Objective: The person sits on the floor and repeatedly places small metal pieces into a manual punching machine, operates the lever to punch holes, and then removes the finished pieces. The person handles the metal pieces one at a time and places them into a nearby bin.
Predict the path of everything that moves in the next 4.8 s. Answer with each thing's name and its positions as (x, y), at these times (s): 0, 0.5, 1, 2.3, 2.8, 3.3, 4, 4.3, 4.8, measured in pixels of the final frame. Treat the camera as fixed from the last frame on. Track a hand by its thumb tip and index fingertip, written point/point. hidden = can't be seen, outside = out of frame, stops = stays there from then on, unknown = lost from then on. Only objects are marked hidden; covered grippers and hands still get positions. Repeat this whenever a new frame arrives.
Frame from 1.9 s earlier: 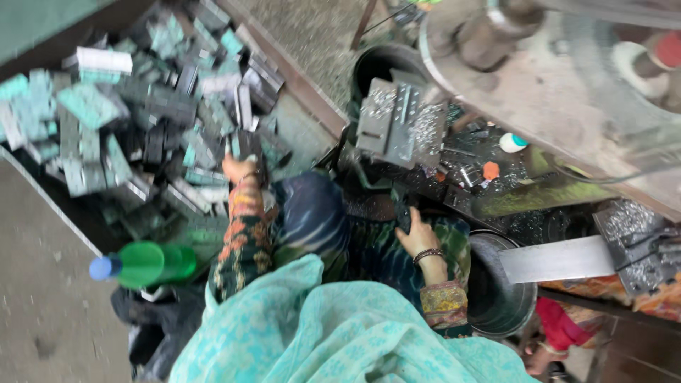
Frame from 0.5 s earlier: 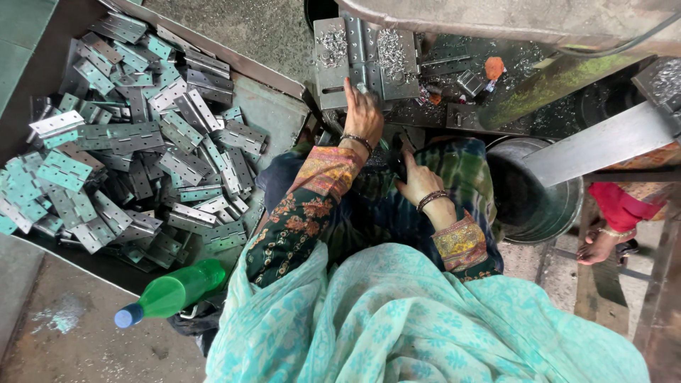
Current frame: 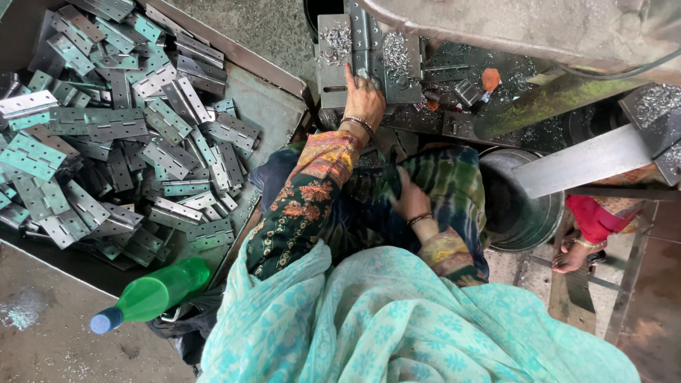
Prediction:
black machine lever handle: (392, 183) (393, 172) (392, 176) (392, 178) (394, 164) (396, 148) (393, 149) (392, 149) (395, 171)
steel hinge with holes: (365, 30) (367, 23) (365, 10) hidden hidden hidden hidden hidden hidden
steel hinge with holes: (368, 74) (368, 67) (365, 53) (363, 39) (368, 86) (375, 86) (365, 88) (365, 82) (367, 75)
left hand: (372, 104)/(368, 91) (370, 91)/(365, 87) (364, 84)/(360, 76) (359, 78)/(359, 63) (359, 124)/(364, 105) (369, 100)/(366, 91) (352, 95)/(351, 82) (366, 109)/(360, 99) (368, 104)/(364, 97)
right hand: (388, 192)/(400, 163) (394, 194)/(405, 162) (391, 192)/(403, 160) (390, 193)/(401, 160) (391, 183)/(405, 152) (401, 137)/(408, 120) (370, 127)/(367, 97) (388, 160)/(391, 132) (396, 192)/(404, 155)

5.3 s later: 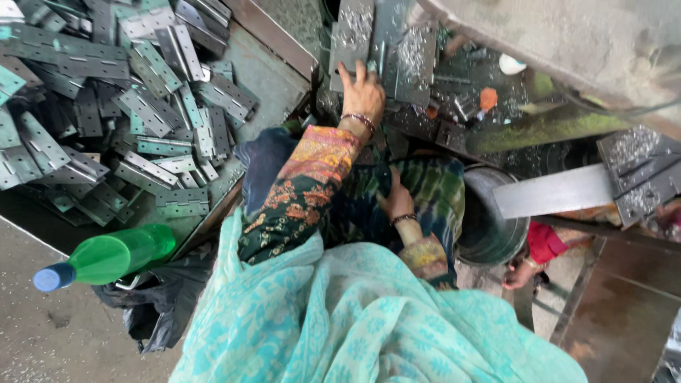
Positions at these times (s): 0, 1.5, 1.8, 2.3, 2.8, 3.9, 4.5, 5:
black machine lever handle: (384, 180) (386, 178) (382, 180) (386, 167) (388, 165) (388, 162) (383, 159) (382, 157)
steel hinge with holes: (383, 64) (385, 32) (381, 28) stops
steel hinge with holes: (215, 132) (215, 132) (215, 132) (215, 132) (207, 131) (208, 127) (259, 61) (369, 69)
left hand: (378, 95)/(374, 87) (379, 74)/(374, 70) (375, 76)/(372, 64) (240, 108)/(236, 97) (223, 136)/(221, 127) (225, 138)/(218, 127) (241, 70)/(219, 35) (362, 90)/(363, 77)
right hand: (378, 191)/(395, 163) (377, 189)/(394, 162) (376, 190)/(394, 164) (378, 178)/(392, 151) stops

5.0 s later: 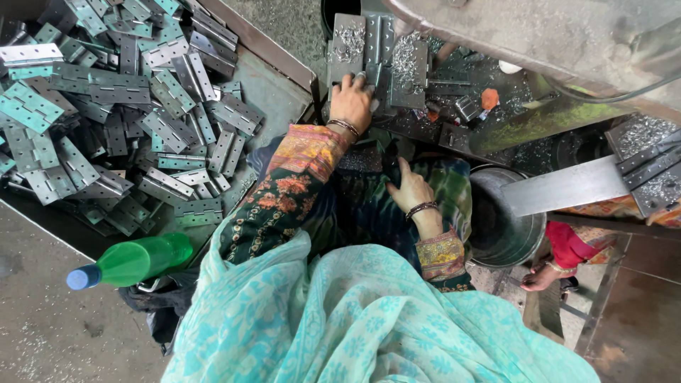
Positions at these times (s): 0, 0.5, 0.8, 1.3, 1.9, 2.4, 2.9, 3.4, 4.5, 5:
black machine lever handle: (392, 168) (392, 169) (393, 174) (393, 185) (390, 191) (394, 182) (393, 172) (393, 190) (393, 160) (392, 168)
steel hinge with holes: (379, 39) (378, 36) (380, 35) (370, 24) hidden hidden hidden hidden hidden hidden
steel hinge with holes: (375, 85) (377, 83) (378, 79) (380, 78) (381, 65) (384, 53) (381, 46) (386, 43) (377, 97) (407, 84)
left hand: (369, 106)/(369, 94) (372, 114)/(366, 110) (375, 106)/(370, 101) (374, 105)/(371, 100) (377, 87)/(375, 73) (374, 78)/(372, 71) (376, 79)/(372, 70) (381, 76)/(377, 65) (374, 100)/(370, 94) (372, 90)/(370, 75)
right hand: (387, 187)/(403, 156) (389, 187)/(405, 157) (391, 192)/(406, 164) (389, 195)/(403, 166) (385, 200)/(401, 173) (388, 194)/(403, 166) (392, 192)/(405, 163) (387, 199)/(403, 172) (388, 168)/(404, 147) (422, 105)/(431, 93)

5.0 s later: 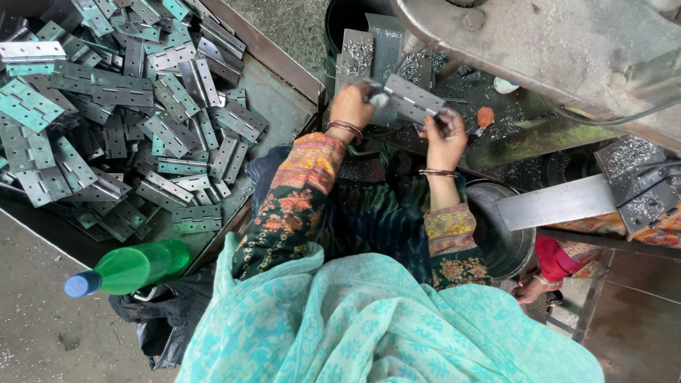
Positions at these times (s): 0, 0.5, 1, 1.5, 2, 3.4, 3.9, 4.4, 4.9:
black machine lever handle: (393, 180) (391, 187) (390, 194) (394, 183) (393, 188) (394, 186) (383, 192) (394, 193) (395, 192)
steel hinge with holes: (413, 99) (382, 96) (383, 90) (384, 83) (387, 80) (386, 61) (383, 52) (384, 47) (388, 47)
left hand: (379, 103)/(377, 88) (377, 129)/(371, 116) (379, 114)/(374, 113) (379, 109)/(376, 107) (381, 107)/(377, 102) (382, 101)/(375, 99) (378, 94)/(372, 94) (375, 81)/(371, 67) (254, 159)/(245, 148)
right hand: (426, 120)/(435, 109) (394, 132)/(391, 115) (383, 206)/(399, 179) (391, 202)/(404, 175) (389, 201)/(403, 173) (391, 205)/(405, 176) (380, 207)/(394, 181) (392, 210)/(406, 179) (387, 204)/(402, 178)

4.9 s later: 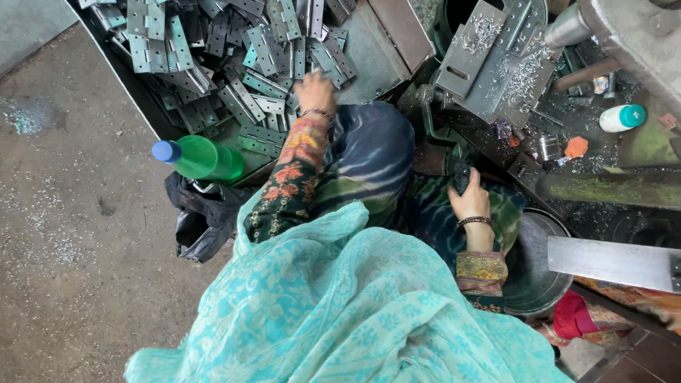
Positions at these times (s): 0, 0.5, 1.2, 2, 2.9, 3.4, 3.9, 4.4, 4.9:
black machine lever handle: (461, 178) (464, 172) (462, 172) (449, 182) (456, 181) (450, 186) (449, 187) (465, 172) (449, 189)
steel hinge with holes: (303, 90) (317, 81) (502, 78) (494, 68) (503, 56) (515, 46) (512, 45) (516, 40) (518, 36)
left hand: (333, 98)/(328, 84) (311, 89)/(312, 74) (473, 116)/(481, 96) (480, 99)/(479, 89) (483, 84)/(484, 76) (482, 85)/(484, 75) (488, 77)/(484, 72) (490, 77)/(488, 69) (493, 72)/(492, 61)
right hand: (449, 186)/(473, 166) (452, 184)/(477, 162) (451, 184)/(479, 162) (438, 193)/(464, 172) (447, 190)/(472, 168) (435, 191)/(462, 172) (438, 195)/(465, 174) (456, 187)/(479, 166) (440, 194)/(466, 175)

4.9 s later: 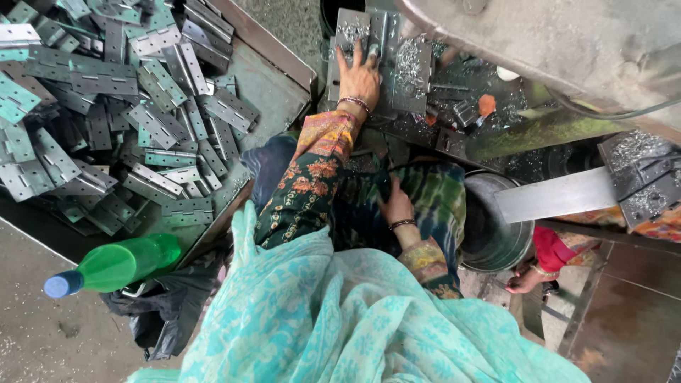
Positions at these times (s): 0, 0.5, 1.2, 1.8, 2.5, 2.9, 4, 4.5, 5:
black machine lever handle: (384, 189) (384, 171) (390, 160) (387, 174) (384, 188) (383, 187) (388, 186) (387, 179) (385, 192)
steel hinge with holes: (384, 37) (371, 92) (369, 92) (380, 88) (380, 77) (380, 73) (383, 50) (379, 46) (380, 43)
left hand: (378, 74)/(374, 64) (370, 123)/(364, 116) (370, 98)/(365, 89) (363, 97)/(365, 80) (376, 99)/(371, 95) (376, 100)/(370, 97) (376, 78)/(372, 76) (373, 91)/(370, 83) (378, 88)/(373, 76)
right hand: (378, 196)/(395, 171) (382, 188)/(397, 159) (398, 146)/(409, 130) (382, 124)/(383, 106) (377, 199)/(395, 170) (376, 195)/(392, 169) (381, 200)/(398, 172) (382, 196)/(396, 170) (377, 199)/(396, 173)

